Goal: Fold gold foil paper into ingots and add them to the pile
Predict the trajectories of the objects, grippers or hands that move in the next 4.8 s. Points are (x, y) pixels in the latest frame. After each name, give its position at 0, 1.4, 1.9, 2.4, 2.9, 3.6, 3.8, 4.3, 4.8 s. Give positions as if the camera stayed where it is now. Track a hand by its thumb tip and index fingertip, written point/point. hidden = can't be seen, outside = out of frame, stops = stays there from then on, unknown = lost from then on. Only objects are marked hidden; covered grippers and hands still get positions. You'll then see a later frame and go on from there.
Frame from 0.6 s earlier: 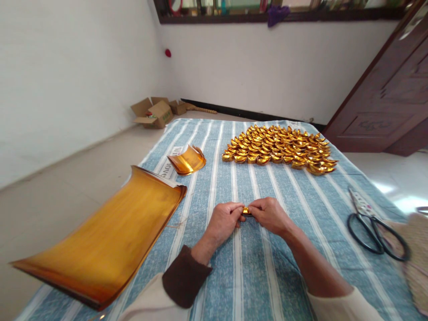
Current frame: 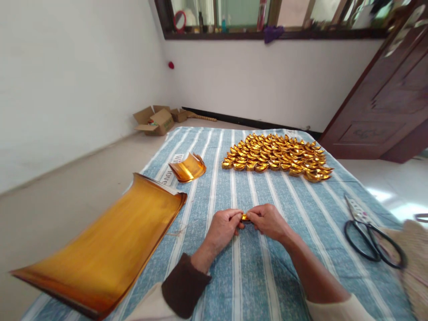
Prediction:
folded gold foil ingot: (244, 217) (272, 170) stops
left hand: (241, 215)/(248, 216) (239, 214)/(239, 212) stops
right hand: (249, 214)/(255, 228) (275, 173)/(274, 177) (276, 171)/(273, 171) (274, 170)/(273, 168) (271, 184)/(269, 185) (266, 198)/(260, 201) (282, 184)/(278, 182) (283, 178)/(281, 179) (283, 176)/(281, 175)

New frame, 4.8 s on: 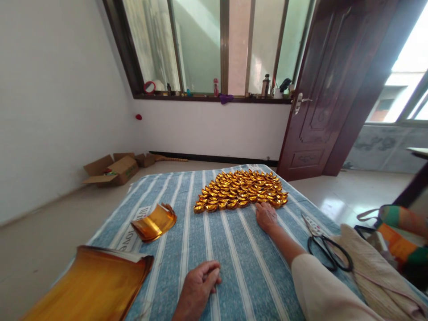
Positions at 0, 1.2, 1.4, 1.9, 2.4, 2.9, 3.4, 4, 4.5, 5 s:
small gold foil sheet: (154, 223) (154, 223) (154, 223) (156, 229) (175, 244) (217, 253) (219, 253) (221, 253) (222, 252) (225, 264)
left hand: (220, 270)/(222, 267) (221, 276)/(224, 273) (217, 271)/(222, 269) (185, 233)/(178, 228) (206, 262)/(200, 251) (232, 291)/(235, 271) (228, 285)/(234, 269) (206, 273)/(210, 255) (206, 265)/(209, 259) (205, 260)/(201, 246)
right hand: (258, 210)/(255, 209) (248, 230)/(247, 234) (244, 236)/(243, 240) (245, 236)/(244, 241) (243, 235)/(243, 240) (242, 242)/(228, 230) (239, 254)/(230, 257) (236, 255)/(235, 263) (234, 256)/(235, 260) (236, 245)/(234, 243)

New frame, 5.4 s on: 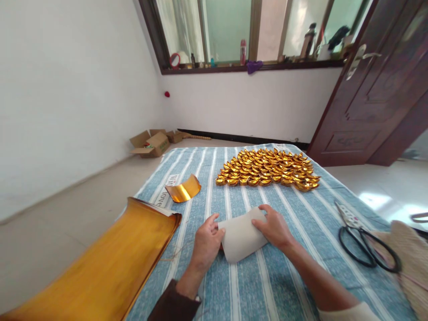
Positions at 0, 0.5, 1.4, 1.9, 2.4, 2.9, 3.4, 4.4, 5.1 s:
small gold foil sheet: (243, 235) (247, 231) (244, 229) (248, 224) (253, 225) (255, 227) (253, 229) (242, 223) (240, 220)
left hand: (224, 229)/(220, 215) (236, 240)/(239, 226) (247, 242)/(245, 248) (244, 231)/(243, 236) (244, 229)/(245, 232) (244, 227)/(243, 232) (240, 228)/(241, 225) (269, 277)/(261, 245) (269, 278)/(260, 243)
right hand: (255, 220)/(257, 209) (258, 218)/(263, 217) (250, 243)/(251, 234) (258, 234)/(254, 235) (254, 225)/(250, 221) (253, 223)/(253, 224) (257, 218)/(260, 227) (261, 223)/(257, 214) (257, 224)/(257, 234)

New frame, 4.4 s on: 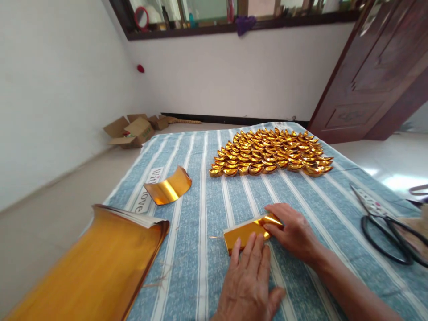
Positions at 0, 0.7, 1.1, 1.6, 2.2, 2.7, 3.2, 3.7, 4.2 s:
left hand: (286, 291)/(272, 249) (285, 290)/(269, 245) (285, 290)/(271, 245) (283, 290)/(270, 245) (283, 292)/(270, 244) (275, 284)/(268, 238) (276, 284)/(267, 236) (278, 285)/(264, 237) (279, 284)/(264, 239)
right hand: (269, 221)/(263, 210) (265, 225)/(266, 235) (267, 226)/(265, 236) (266, 226)/(264, 234) (266, 226)/(263, 232) (266, 226)/(265, 235) (262, 229)/(267, 233) (266, 229)/(264, 223) (279, 224)/(274, 214)

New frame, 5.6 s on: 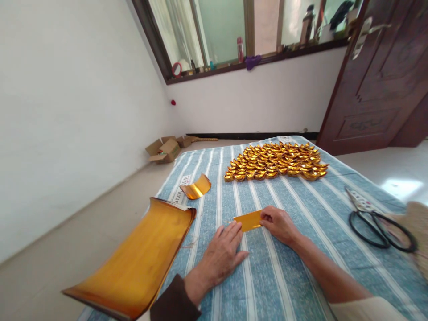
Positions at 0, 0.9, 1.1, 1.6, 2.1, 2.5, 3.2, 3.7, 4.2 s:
small gold foil sheet: (247, 222) (252, 219) (253, 217) (255, 215) (255, 212) stops
left hand: (246, 253)/(246, 234) (240, 238)/(248, 228) (241, 236)/(247, 230) (245, 231)/(248, 229) (247, 226)/(248, 227) (244, 223)/(247, 226) (244, 223)/(244, 225) (241, 221)/(243, 227) (247, 231)/(251, 225)
right hand: (264, 221)/(262, 223) (262, 220)/(264, 224) (261, 219)/(264, 221) (257, 227)/(263, 222) (251, 224)/(255, 229) (253, 223)/(256, 231) (255, 220)/(258, 231) (257, 219)/(259, 228) (258, 218)/(259, 228)

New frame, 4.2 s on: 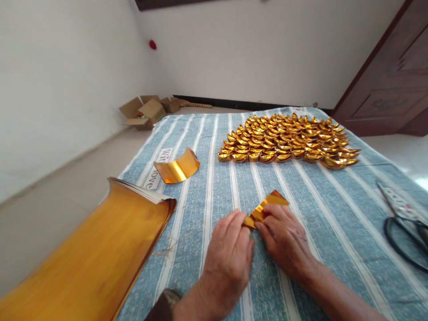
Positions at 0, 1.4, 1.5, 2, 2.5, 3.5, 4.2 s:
left hand: (247, 240)/(253, 231) (260, 263)/(263, 235) (259, 263)/(263, 234) (257, 262)/(262, 236) (258, 262)/(262, 234) (261, 262)/(262, 234) (270, 265)/(264, 234)

